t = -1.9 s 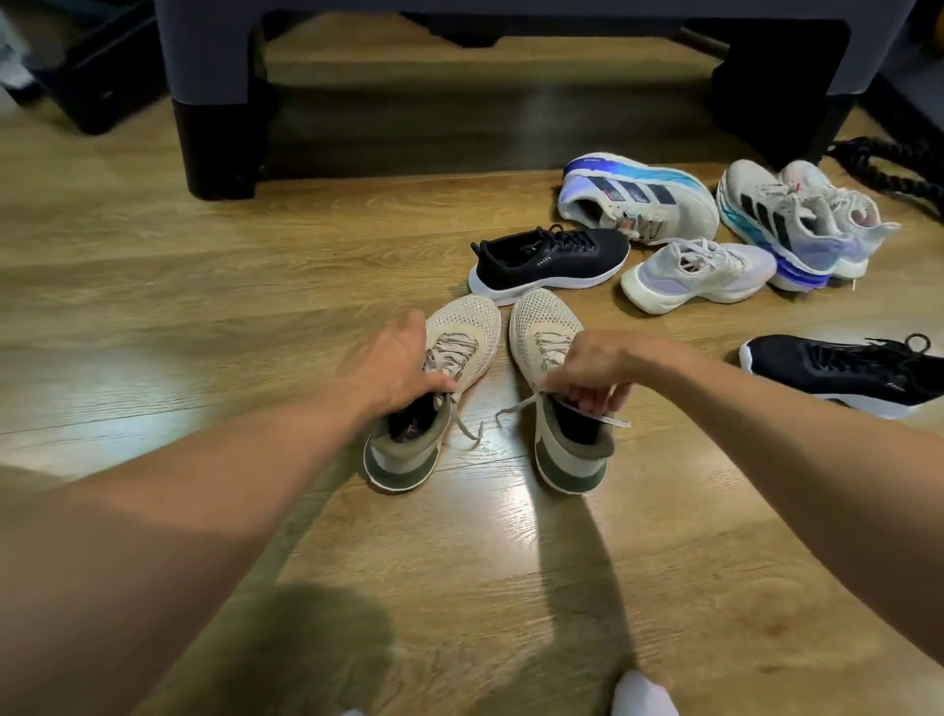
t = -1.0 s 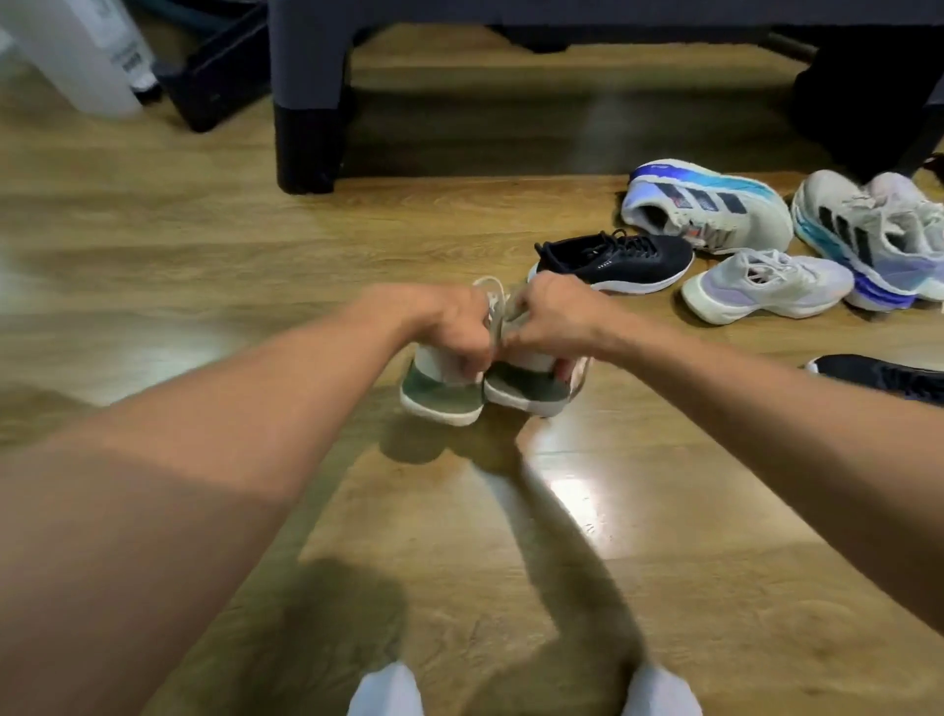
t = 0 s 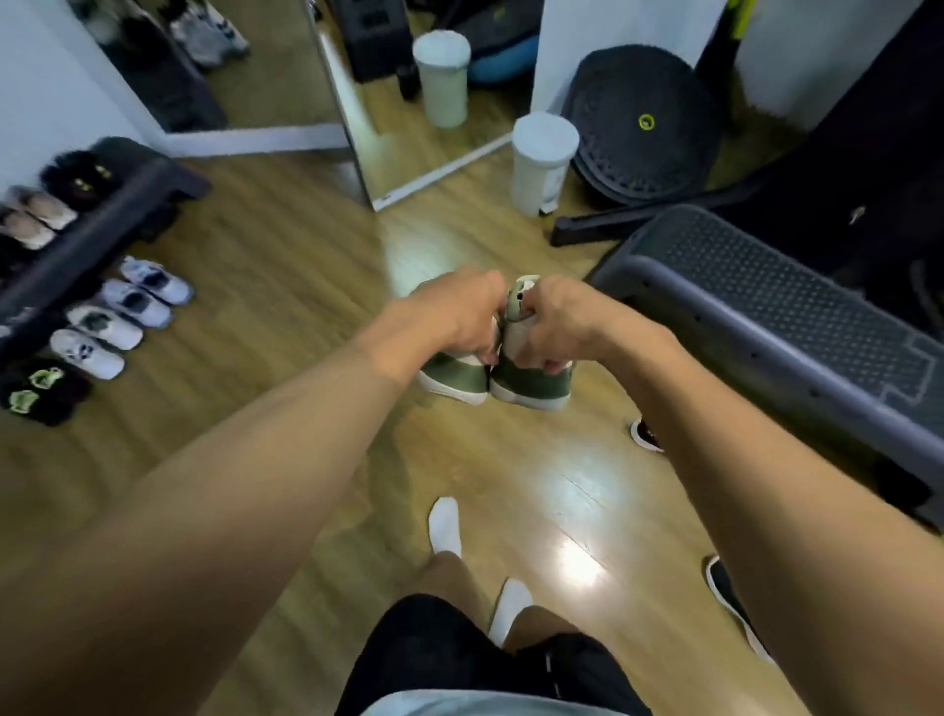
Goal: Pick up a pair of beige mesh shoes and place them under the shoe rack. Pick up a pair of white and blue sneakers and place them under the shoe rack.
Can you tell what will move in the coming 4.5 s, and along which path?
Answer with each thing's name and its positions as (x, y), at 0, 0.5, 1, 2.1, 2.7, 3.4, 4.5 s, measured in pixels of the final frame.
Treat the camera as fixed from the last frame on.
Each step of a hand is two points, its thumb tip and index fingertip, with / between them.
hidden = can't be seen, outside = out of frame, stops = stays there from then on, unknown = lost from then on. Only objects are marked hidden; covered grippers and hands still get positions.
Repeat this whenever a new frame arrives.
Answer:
beige mesh shoe with green heel: (457, 362) (122, 257) (1, 130) (2, 82) (104, 186) (158, 237) outside
beige mesh shoe with green heel: (533, 359) (196, 218) (55, 99) (42, 65) (121, 163) (173, 219) outside
left hand: (495, 364)/(503, 324) (225, 261)/(220, 226) (94, 161)/(79, 139) (50, 98)/(54, 100) (127, 204)/(130, 205) (187, 254)/(187, 254) outside
right hand: (526, 355)/(524, 350) (238, 229)/(236, 231) (81, 123)/(87, 127) (56, 89)/(62, 98) (144, 184)/(145, 186) (197, 238)/(198, 240) outside

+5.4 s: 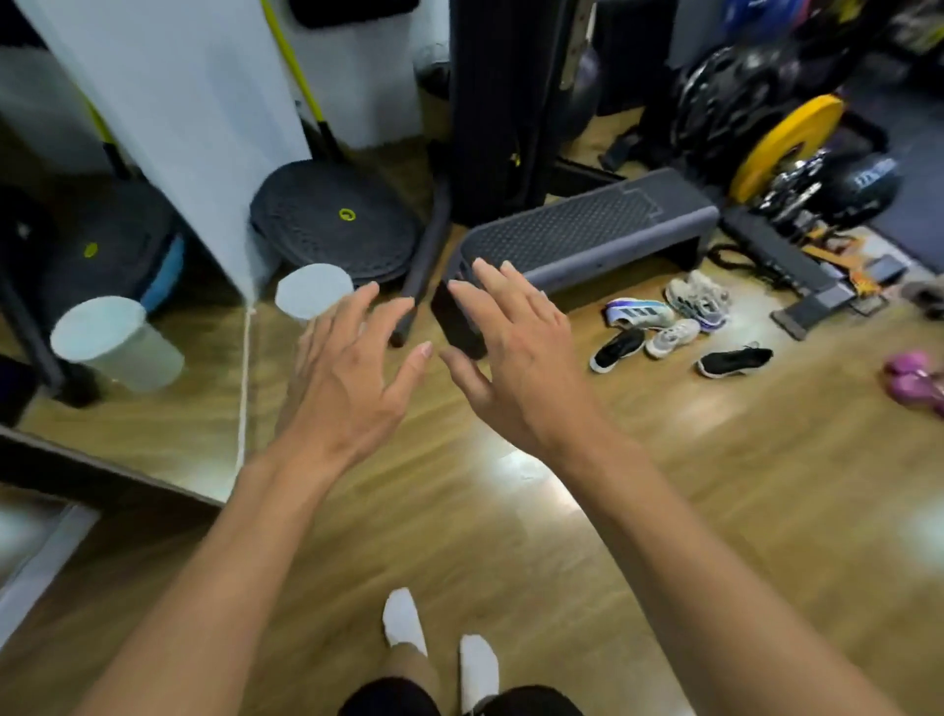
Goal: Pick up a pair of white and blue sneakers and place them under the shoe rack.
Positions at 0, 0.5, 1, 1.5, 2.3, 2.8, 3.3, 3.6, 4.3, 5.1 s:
white and blue striped sneaker: (639, 313) (639, 313) (639, 313) (639, 313) (639, 313) (643, 300) (641, 303) (642, 300) stops
white and blue striped sneaker: (693, 304) (693, 304) (693, 304) (693, 304) (693, 304) (693, 304) (693, 304) (693, 304) (693, 301) (693, 280)
left hand: (426, 346)/(410, 303) (690, 261)/(692, 236) (836, 240)/(822, 224) (825, 211)/(812, 199) (694, 299)/(683, 287) (641, 304)/(644, 288) (647, 305)/(639, 293) (646, 307)/(637, 305) (660, 303)/(655, 301) (654, 294)/(652, 296)
right hand: (446, 350)/(458, 284) (698, 273)/(714, 235) (852, 249)/(866, 225) (848, 211)/(850, 196) (714, 289)/(712, 280) (655, 306)/(649, 294) (654, 304)/(644, 290) (653, 302)/(650, 289) (692, 296)/(693, 285) (694, 275)/(698, 270)

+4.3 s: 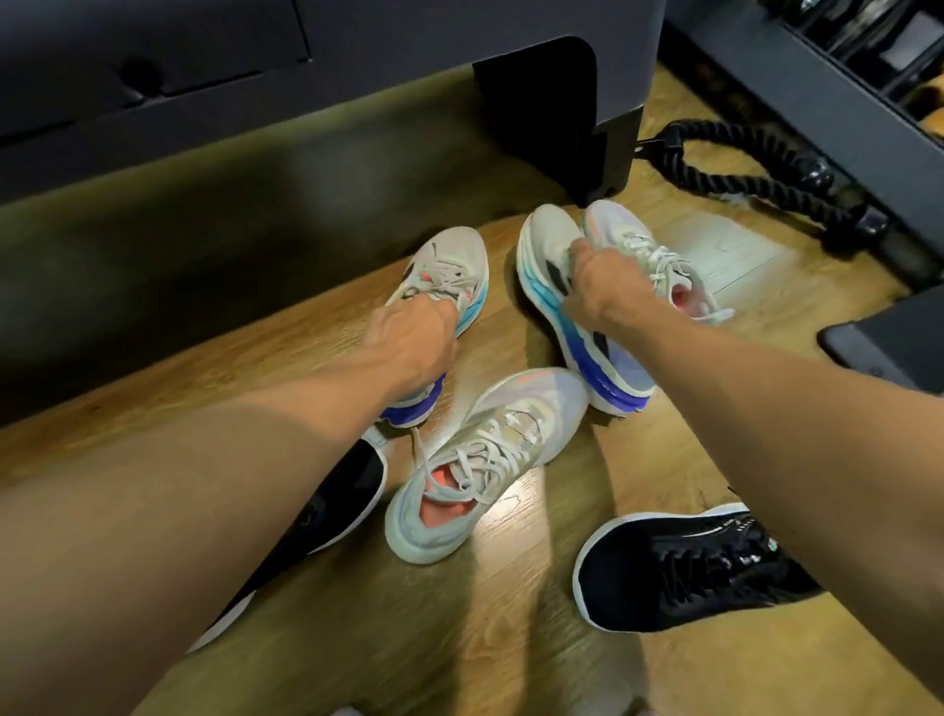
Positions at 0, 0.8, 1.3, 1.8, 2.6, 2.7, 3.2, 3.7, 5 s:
white and blue striped sneaker: (434, 317) (412, 303) (428, 292) (424, 312) hidden hidden hidden hidden hidden
white and blue striped sneaker: (580, 310) (572, 235) (539, 298) (564, 295) hidden hidden hidden hidden hidden
left hand: (452, 329)/(440, 318) (421, 299)/(410, 305) (439, 305)/(432, 301) (426, 367)/(432, 334) unknown
right hand: (572, 295)/(581, 254) (575, 217)/(592, 194) (534, 310)/(541, 260) (587, 344)/(587, 314) unknown

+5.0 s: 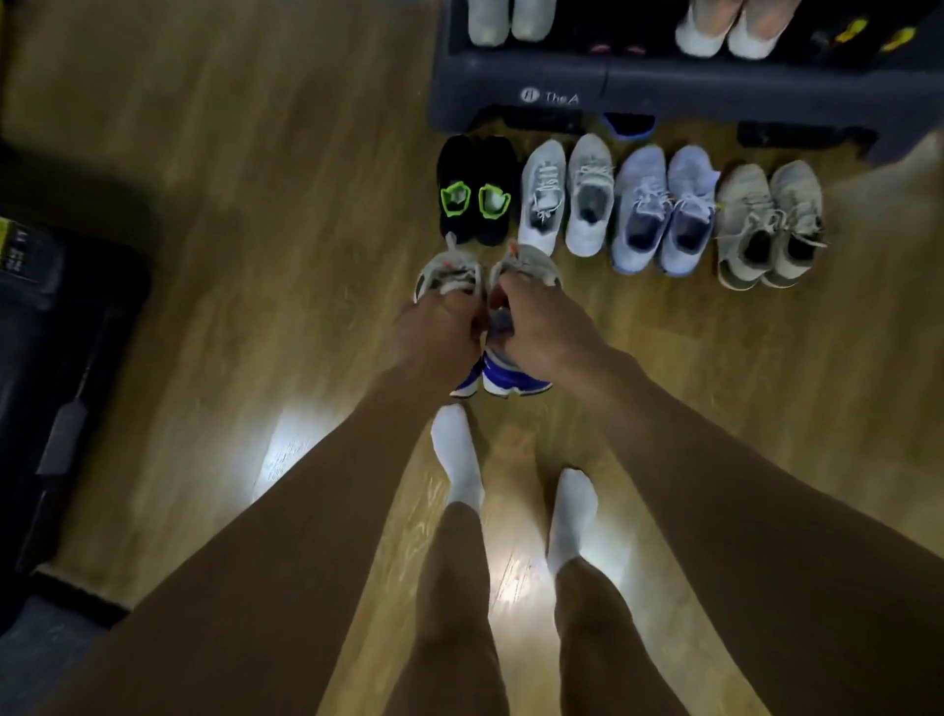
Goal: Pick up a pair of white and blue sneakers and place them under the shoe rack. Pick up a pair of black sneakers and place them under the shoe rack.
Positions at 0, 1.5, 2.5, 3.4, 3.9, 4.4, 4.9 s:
white and blue striped sneaker: (448, 317) (437, 283) hidden hidden hidden hidden hidden
white and blue striped sneaker: (521, 319) (476, 285) hidden hidden hidden hidden hidden
left hand: (473, 322)/(482, 318) (449, 319)/(451, 313) unknown
right hand: (494, 319)/(501, 291) (468, 320)/(471, 309) unknown

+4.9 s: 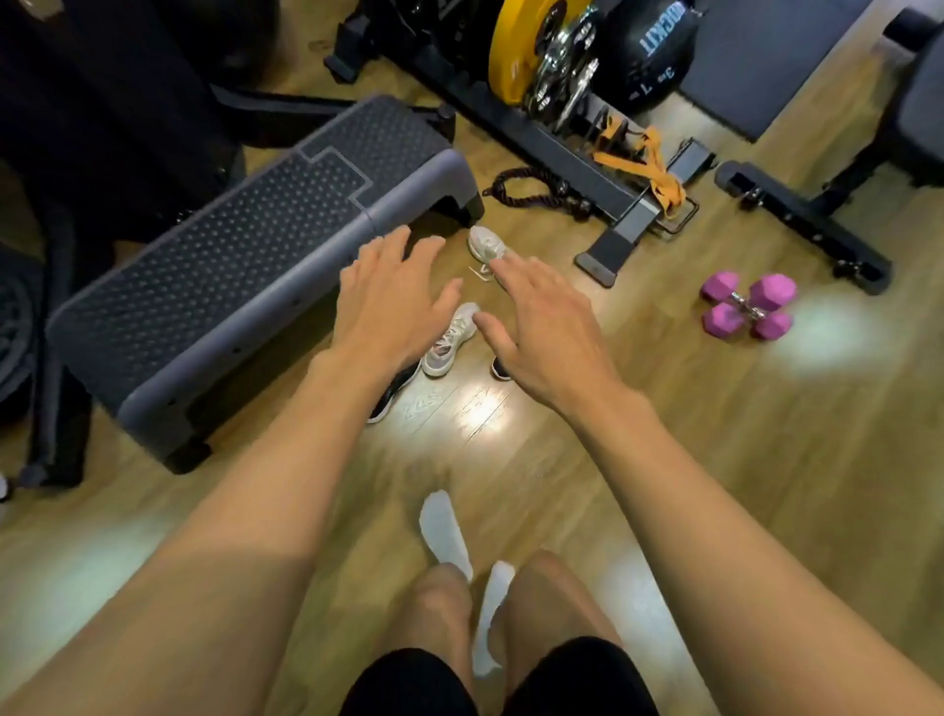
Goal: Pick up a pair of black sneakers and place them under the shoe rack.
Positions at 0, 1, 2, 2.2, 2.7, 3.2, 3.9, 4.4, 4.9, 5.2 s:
black sneaker with white sole: (392, 391) (391, 377) (490, 329) (498, 334) (496, 340) (484, 332) (485, 327) (494, 344) (497, 353) (493, 357)
black sneaker with white sole: (501, 369) (501, 369) (501, 369) (501, 369) (534, 356) (543, 353) (532, 362) (527, 361) (524, 361) (519, 358)
left hand: (457, 275)/(438, 233) (378, 392)/(379, 370) (477, 333)/(476, 331) (486, 334)/(485, 336) (483, 339)/(481, 339) (467, 337)/(466, 336) (468, 342)/(476, 340) (477, 351)/(478, 342) (505, 396)/(494, 384) (498, 366)/(497, 364)
right hand: (477, 308)/(494, 252) (380, 400)/(394, 369) (491, 338)/(494, 322) (509, 336)/(512, 331) (545, 353)/(540, 341) (551, 346)/(555, 350) (539, 347)/(538, 352) (521, 362)/(531, 364) (511, 377)/(515, 372) (506, 361)/(512, 358)

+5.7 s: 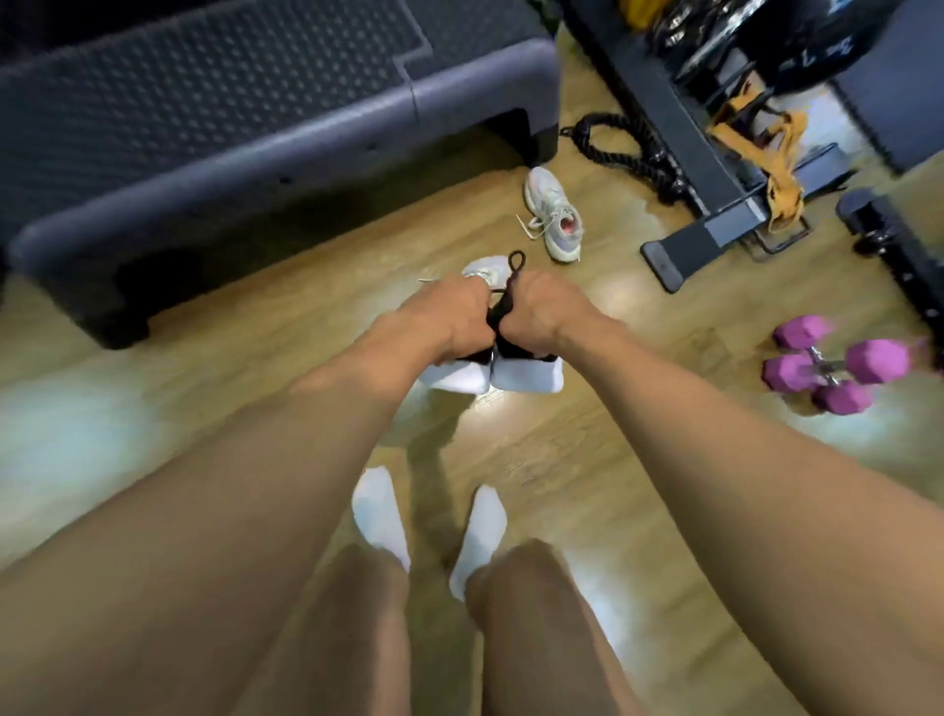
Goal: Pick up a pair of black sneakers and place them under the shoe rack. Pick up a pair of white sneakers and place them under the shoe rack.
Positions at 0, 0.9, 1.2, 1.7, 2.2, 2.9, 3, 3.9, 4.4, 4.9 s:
black sneaker with white sole: (460, 354) outside hidden hidden outside outside outside outside outside outside
black sneaker with white sole: (527, 347) outside hidden hidden outside outside outside outside outside outside

